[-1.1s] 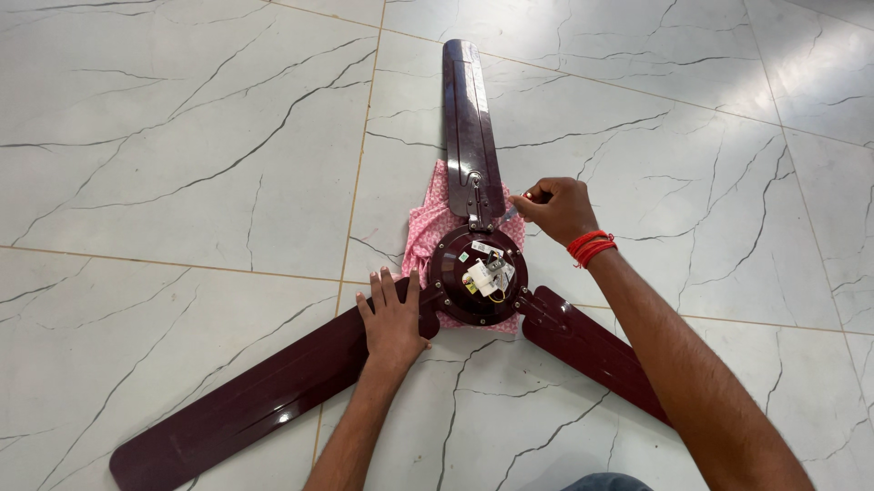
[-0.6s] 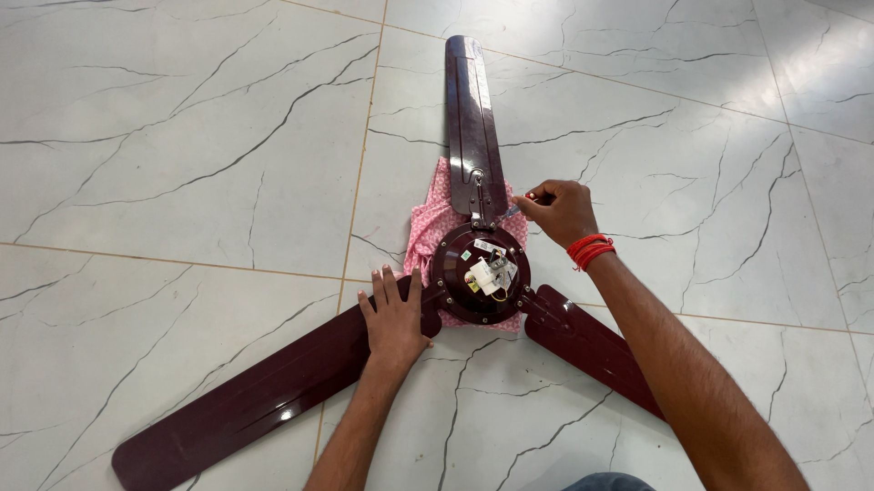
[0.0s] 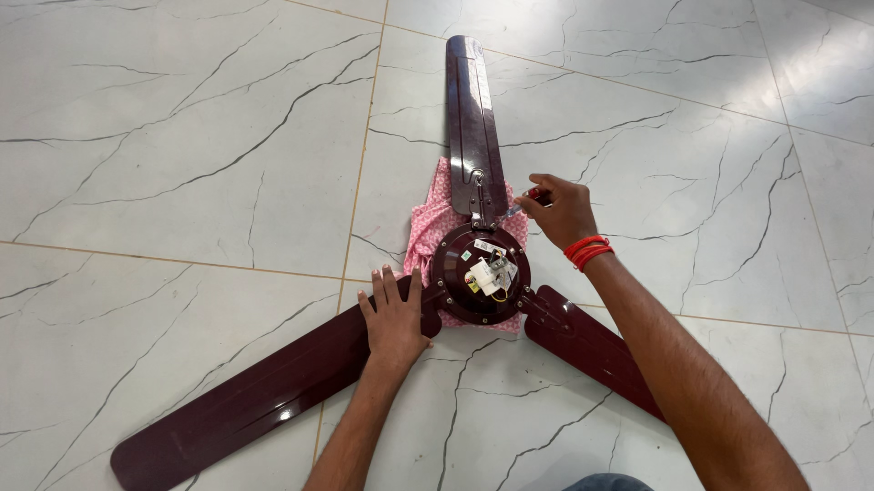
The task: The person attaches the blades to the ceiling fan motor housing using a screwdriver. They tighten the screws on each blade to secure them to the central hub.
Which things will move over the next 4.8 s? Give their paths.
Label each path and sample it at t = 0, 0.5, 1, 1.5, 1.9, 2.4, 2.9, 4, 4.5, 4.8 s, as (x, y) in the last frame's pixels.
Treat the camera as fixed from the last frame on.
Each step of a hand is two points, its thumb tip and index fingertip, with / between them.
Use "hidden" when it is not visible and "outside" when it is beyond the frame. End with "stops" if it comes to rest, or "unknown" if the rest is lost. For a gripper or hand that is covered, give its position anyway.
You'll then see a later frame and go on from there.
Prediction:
small screwdriver with red cap: (522, 205) (522, 205) (523, 206) (519, 207) (520, 210) (499, 216) (507, 212) hidden hidden hidden
right hand: (518, 200)/(530, 181) (518, 202)/(525, 191) (522, 202)/(529, 192) (518, 202)/(526, 189) (520, 210)/(535, 208) (498, 210)/(502, 208) (510, 217)/(533, 210) (503, 223)/(520, 227) (507, 221)/(524, 226) (512, 217)/(513, 220)

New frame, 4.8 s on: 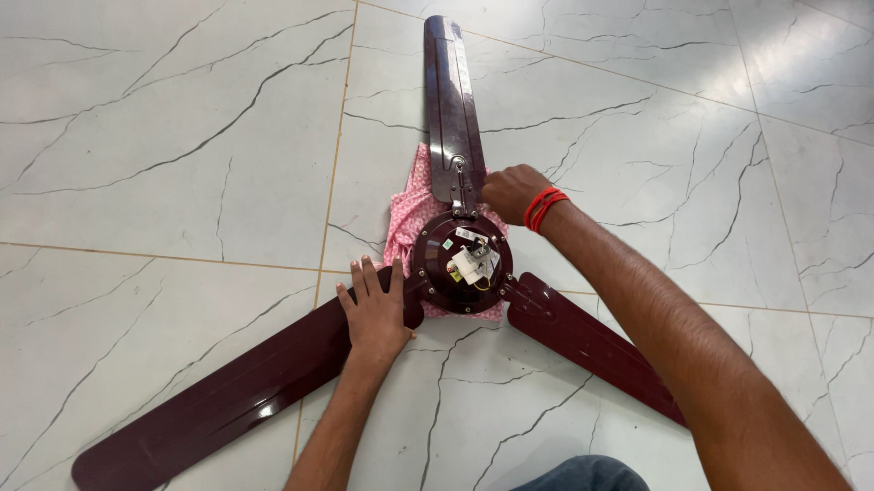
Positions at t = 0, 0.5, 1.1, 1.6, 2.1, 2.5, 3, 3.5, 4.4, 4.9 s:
small screwdriver with red cap: hidden (487, 199) (487, 194) (490, 197) (500, 201) (493, 205) (582, 283) (513, 283) (508, 282) (562, 276)
left hand: (413, 337)/(394, 259) (415, 338)/(396, 261) (414, 338)/(395, 260) (411, 340)/(392, 263) (409, 345)/(391, 265) (410, 345)/(391, 266) (412, 352)/(401, 266) (406, 350)/(400, 282) (398, 350)/(399, 285) (423, 352)/(407, 266)
right hand: (495, 202)/(495, 205) (490, 200)/(494, 199) (477, 195)/(490, 174) (480, 193)/(495, 171) (492, 206)/(513, 176) (486, 206)/(503, 180) (578, 269)/(568, 274) (512, 288)/(517, 289) (509, 290)/(516, 292) (542, 267)/(549, 269)

